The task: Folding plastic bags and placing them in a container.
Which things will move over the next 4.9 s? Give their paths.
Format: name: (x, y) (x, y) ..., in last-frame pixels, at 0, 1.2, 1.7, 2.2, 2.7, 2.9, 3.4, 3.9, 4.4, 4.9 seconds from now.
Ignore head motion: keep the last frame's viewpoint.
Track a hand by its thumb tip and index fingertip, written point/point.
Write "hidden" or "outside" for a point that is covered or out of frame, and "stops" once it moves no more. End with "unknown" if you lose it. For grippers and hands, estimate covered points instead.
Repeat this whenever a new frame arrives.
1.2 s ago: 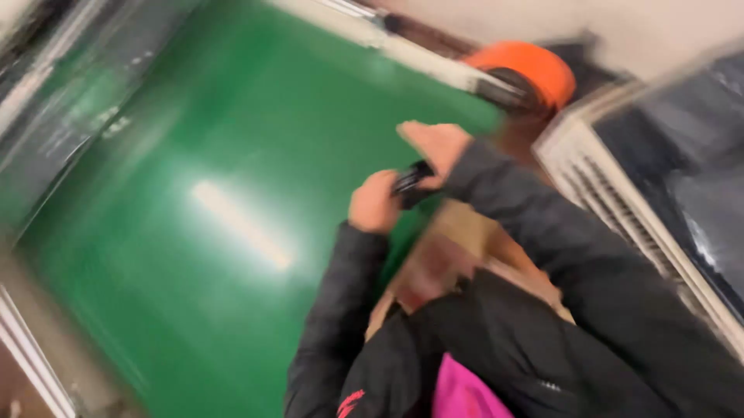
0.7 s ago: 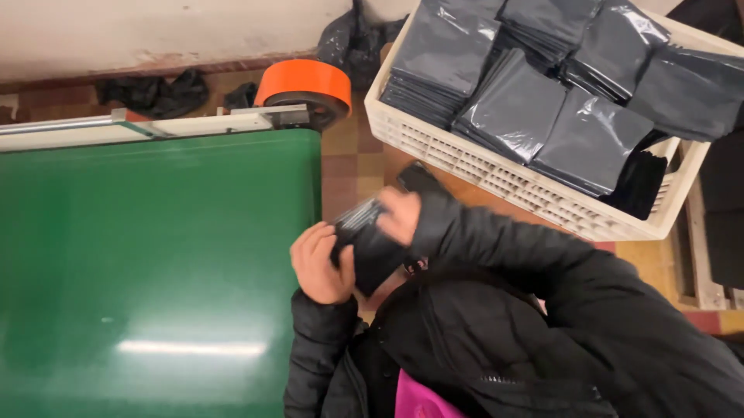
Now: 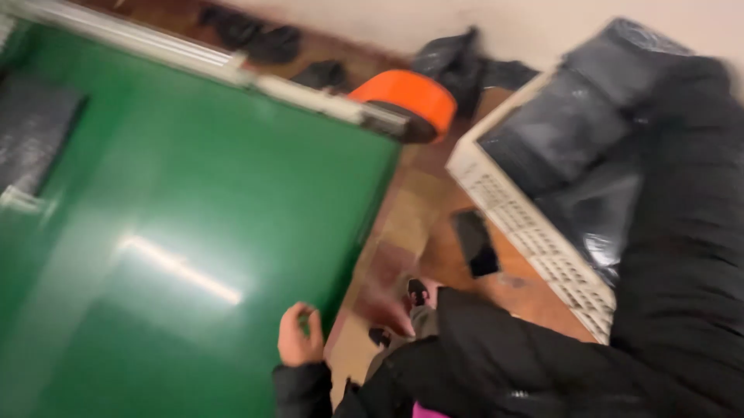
dark gray plastic bag: (29, 137) (266, 219) (246, 239) (243, 230) (240, 254) (246, 250) (257, 248) (299, 241) (313, 254) (321, 225)
dark gray plastic bag: hidden (145, 417) (145, 417) (145, 417) (145, 417) (145, 417) (145, 417) (145, 417) (145, 417) (205, 382)
left hand: (315, 313)/(305, 305) (337, 289)/(332, 282) (187, 272)/(191, 263) (174, 254)/(174, 263) (166, 271)/(213, 239) (177, 306)/(217, 272) (256, 302)/(241, 298) (245, 261)/(266, 267) (254, 365)/(218, 356) outside
right hand: (554, 111)/(540, 119) (402, 215)/(384, 218) (261, 182)/(252, 175) (233, 179)/(212, 158) (226, 203)/(216, 200) (284, 224)/(276, 224) (283, 236)/(281, 232) (315, 261)/(306, 255) (313, 288)/(316, 264) outside

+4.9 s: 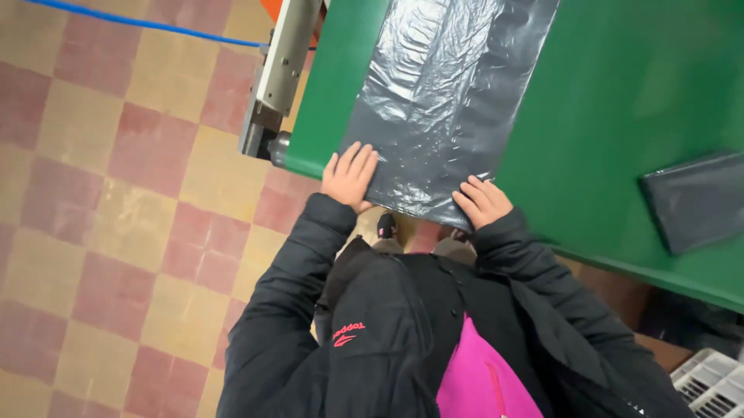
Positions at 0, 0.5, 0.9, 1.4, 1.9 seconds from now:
dark gray plastic bag: (448, 99) (485, 98) (474, 93) (466, 94) (452, 114)
left hand: (377, 198)/(374, 152) (450, 40)/(446, 30) outside outside/(498, 18) (409, 68)/(408, 53)
right hand: (470, 211)/(458, 189) (570, 112)/(575, 112) (566, 21)/(586, 6) (558, 19)/(567, 5) (525, 144)/(522, 135)

